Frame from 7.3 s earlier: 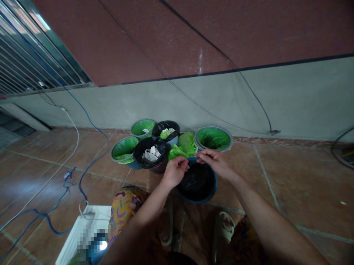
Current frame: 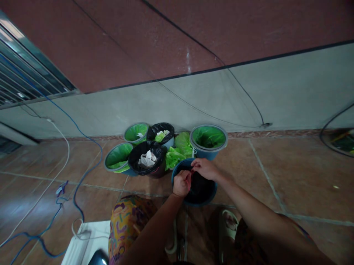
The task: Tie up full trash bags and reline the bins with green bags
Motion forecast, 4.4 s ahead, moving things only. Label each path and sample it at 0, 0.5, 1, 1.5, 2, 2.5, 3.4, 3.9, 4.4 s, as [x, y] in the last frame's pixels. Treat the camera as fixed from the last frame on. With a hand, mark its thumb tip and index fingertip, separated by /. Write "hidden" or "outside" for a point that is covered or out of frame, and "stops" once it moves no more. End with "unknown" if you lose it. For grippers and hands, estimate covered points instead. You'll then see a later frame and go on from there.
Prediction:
left hand: [190, 174]/[192, 178] [185, 173]/[187, 180] [187, 168]/[186, 175] [198, 176]/[198, 181] [191, 171]/[189, 172] [189, 175]/[193, 174] [185, 177]/[186, 179] [191, 191]/[186, 172] [191, 181]/[192, 181]
right hand: [194, 169]/[190, 168] [206, 171]/[201, 173] [199, 168]/[194, 169] [187, 166]/[185, 161] [195, 172]/[195, 177] [194, 172]/[189, 172] [197, 169]/[196, 172] [202, 181]/[196, 168] [199, 182]/[194, 177]

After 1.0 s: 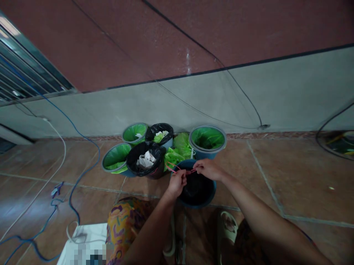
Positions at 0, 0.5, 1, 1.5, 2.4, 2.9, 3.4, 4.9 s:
black trash bag with red drawstring: [195, 185] [197, 188] [195, 187] [195, 188] [195, 187] [195, 184] [193, 187] [177, 132]
left hand: [186, 169]/[185, 176] [197, 178]/[197, 182] [190, 172]/[188, 173] [188, 176]/[192, 175] [184, 178]/[185, 180] [190, 192]/[185, 173] [190, 182]/[191, 182] [165, 137]/[160, 130]
right hand: [198, 169]/[193, 170] [186, 167]/[184, 162] [194, 173]/[194, 178] [193, 173]/[188, 174] [196, 170]/[195, 173] [201, 182]/[196, 169] [198, 183]/[193, 178] [179, 118]/[186, 118]

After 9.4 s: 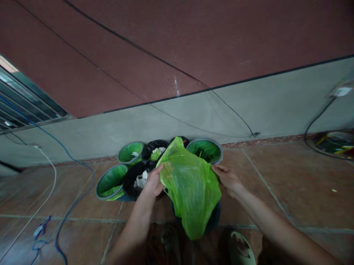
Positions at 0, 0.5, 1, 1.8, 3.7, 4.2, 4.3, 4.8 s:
green plastic bag: [190, 185] [193, 185] [186, 185] [195, 179] [183, 191] [184, 192] [184, 193] [193, 196]
dark blue plastic bin: [208, 219] [208, 219] [208, 219] [208, 219] [208, 219] [207, 213] [206, 212] [206, 223]
left hand: [165, 165]/[170, 166] [157, 170]/[157, 172] [145, 162]/[152, 161] [184, 181]/[184, 176] [201, 209]/[201, 207] [200, 205]/[200, 205] [203, 205]/[204, 206] [211, 208]/[213, 204]

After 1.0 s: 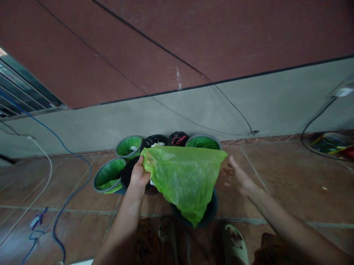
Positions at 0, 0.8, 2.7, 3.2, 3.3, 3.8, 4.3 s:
green plastic bag: [186, 179] [195, 173] [182, 185] [182, 186] [183, 187] [191, 190] [195, 194]
dark blue plastic bin: [204, 213] [204, 213] [204, 213] [204, 205] [204, 205] [203, 215] [200, 216]
left hand: [144, 155]/[152, 154] [184, 175]/[183, 170] [199, 202]/[199, 201] [198, 198]/[198, 198] [202, 199]/[202, 199] [209, 201]/[211, 197] [191, 183]/[189, 182]
right hand: [231, 158]/[223, 164] [213, 163]/[210, 166] unknown

